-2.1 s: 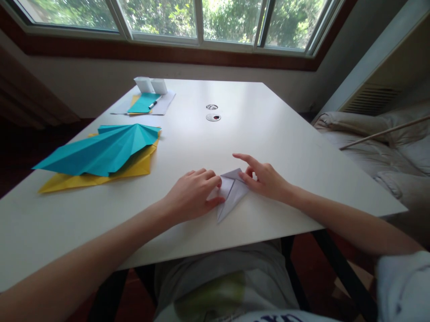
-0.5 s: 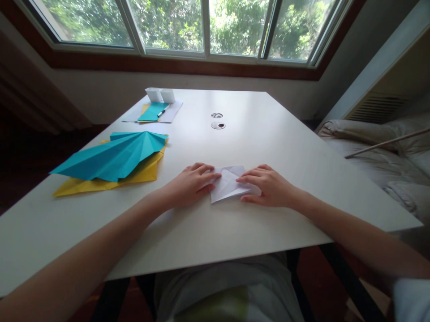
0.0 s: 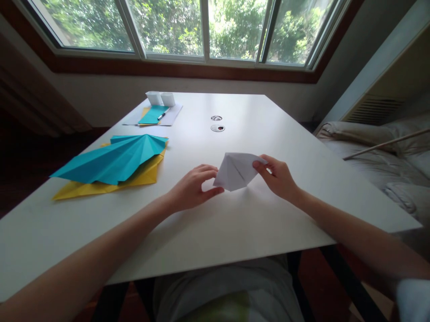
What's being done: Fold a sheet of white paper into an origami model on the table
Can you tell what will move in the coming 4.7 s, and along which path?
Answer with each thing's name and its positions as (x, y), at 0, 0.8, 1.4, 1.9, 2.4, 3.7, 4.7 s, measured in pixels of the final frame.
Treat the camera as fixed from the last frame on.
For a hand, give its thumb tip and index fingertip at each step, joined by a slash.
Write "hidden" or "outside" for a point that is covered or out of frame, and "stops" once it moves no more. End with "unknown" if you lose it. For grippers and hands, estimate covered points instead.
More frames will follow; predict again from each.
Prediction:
white origami paper: (236, 170) (232, 165) (231, 169) (234, 176) (230, 185) (231, 189) (232, 186)
left hand: (225, 193)/(224, 181) (228, 183)/(223, 168) (218, 170)/(213, 159) (212, 178)/(221, 177) (215, 195)/(220, 187) (218, 183)/(220, 182) (223, 171)/(211, 184)
right hand: (253, 165)/(252, 170) (240, 180)/(243, 163) (246, 171)/(244, 160) (252, 174)/(245, 174) (247, 194)/(239, 183) (241, 183)/(236, 179) (240, 172)/(250, 178)

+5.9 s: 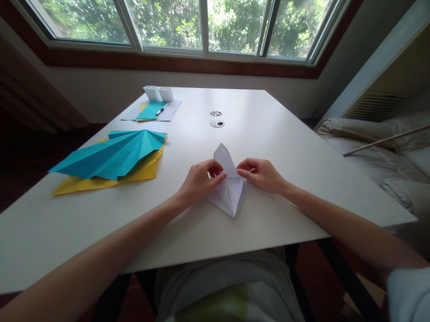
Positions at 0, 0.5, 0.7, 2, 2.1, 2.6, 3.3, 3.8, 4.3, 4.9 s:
left hand: (225, 174)/(222, 173) (223, 182)/(226, 182) (229, 186)/(228, 181) (230, 201)/(232, 189) (230, 201)/(232, 188) (232, 198)/(229, 186) (231, 195)/(228, 187) (232, 196)/(228, 188) (233, 198)/(226, 189) (216, 199)/(222, 194)
right hand: (238, 171)/(237, 171) (239, 180)/(235, 181) (238, 181)/(234, 180) (237, 188)/(233, 175) (240, 184)/(234, 175) (239, 190)/(236, 179) (239, 190)/(235, 180) (238, 194)/(235, 180) (239, 202)/(234, 184) (254, 183)/(252, 184)

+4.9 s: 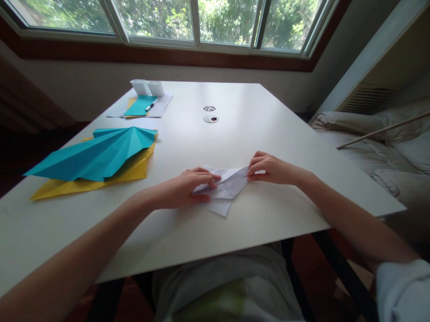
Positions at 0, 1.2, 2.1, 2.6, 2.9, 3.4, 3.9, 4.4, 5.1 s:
left hand: (210, 197)/(216, 192) (216, 188)/(220, 188) (222, 193)/(228, 185) (221, 192)/(227, 185) (224, 189)/(223, 186) (229, 186)/(229, 187) stops
right hand: (249, 180)/(247, 181) (256, 165)/(250, 164) (252, 171)/(248, 175) (257, 171)/(252, 171) (255, 176)/(252, 176) (258, 171)/(251, 174) (252, 178)/(248, 179) (247, 179)/(244, 181) (242, 182)/(243, 182)

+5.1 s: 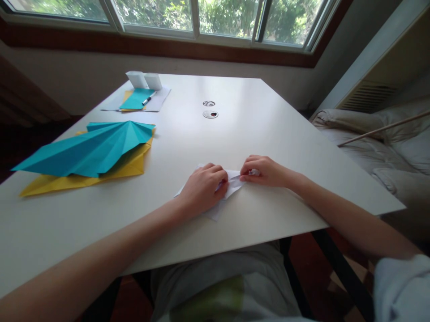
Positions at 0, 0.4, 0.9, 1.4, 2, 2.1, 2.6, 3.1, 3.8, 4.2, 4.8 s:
white origami paper: (229, 186) (229, 187) (211, 177) (207, 178) (216, 180) (216, 179) (223, 183) stops
left hand: (228, 182)/(227, 185) (227, 182)/(228, 183) (234, 218)/(237, 186) (236, 218)/(233, 182) (197, 190)/(207, 174) (195, 186)/(207, 175) (210, 186)/(217, 183) (211, 185)/(220, 187) (191, 205)/(216, 194) (178, 203)/(201, 196) (224, 225)/(225, 196)
right hand: (242, 179)/(243, 179) (241, 179)/(243, 180) (241, 178)/(243, 179) (239, 205)/(227, 172) (241, 197)/(229, 168) (241, 190)/(231, 167) (233, 185)/(231, 183) (233, 182)/(232, 182) (232, 190)/(232, 181) (231, 189)/(228, 178) (232, 189)/(228, 179)

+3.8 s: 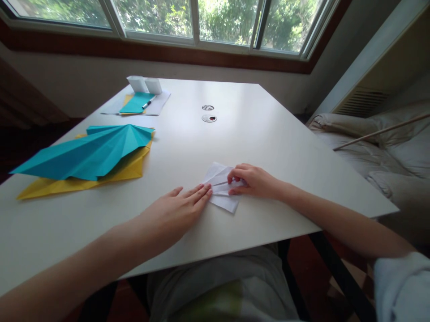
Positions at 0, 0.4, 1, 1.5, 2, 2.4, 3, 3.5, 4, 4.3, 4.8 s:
white origami paper: (222, 187) (220, 186) (220, 185) (220, 186) (222, 185) (221, 184) (234, 198) (236, 197) (241, 201) (241, 201) (247, 191)
left hand: (189, 209)/(214, 197) (176, 206)/(199, 199) (221, 228)/(223, 199) (220, 236)/(216, 200) (221, 216)/(218, 187) (220, 214)/(215, 197) (223, 200)/(232, 185) (225, 203)/(231, 191) (217, 189)/(223, 180) (218, 190)/(221, 179) (207, 179)/(212, 170)
right hand: (229, 193)/(230, 184) (229, 192)/(226, 182) (229, 192)/(226, 182) (229, 192)/(226, 183) (229, 192)/(226, 183) (249, 165)/(244, 164) (238, 180)/(232, 173) (236, 179)/(233, 158) (234, 193)/(228, 173) (235, 193)/(227, 175) (243, 185)/(231, 178)

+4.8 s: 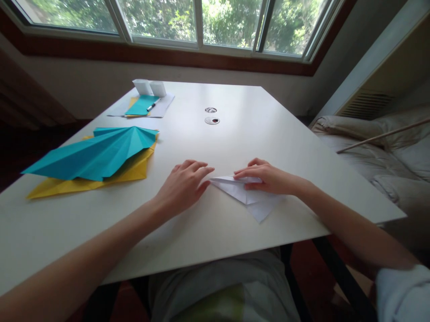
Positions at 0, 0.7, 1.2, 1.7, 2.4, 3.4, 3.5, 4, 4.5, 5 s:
white origami paper: (250, 193) (244, 185) (258, 174) (258, 174) (258, 175) (259, 175) (259, 175) (249, 184) stops
left hand: (210, 181)/(215, 173) (213, 188)/(221, 188) (208, 189)/(223, 193) (207, 191)/(219, 196) (217, 194)/(216, 198) (220, 190)/(216, 193) (220, 191)/(216, 193) (220, 190)/(223, 190) (225, 191)/(227, 194) (227, 191)/(227, 194)
right hand: (245, 187)/(234, 180) (241, 184)/(231, 183) (225, 191)/(224, 190) (224, 195)/(226, 194) (223, 193)/(226, 193) (223, 192)/(226, 193) (225, 191)/(227, 192) (238, 191)/(240, 190) stops

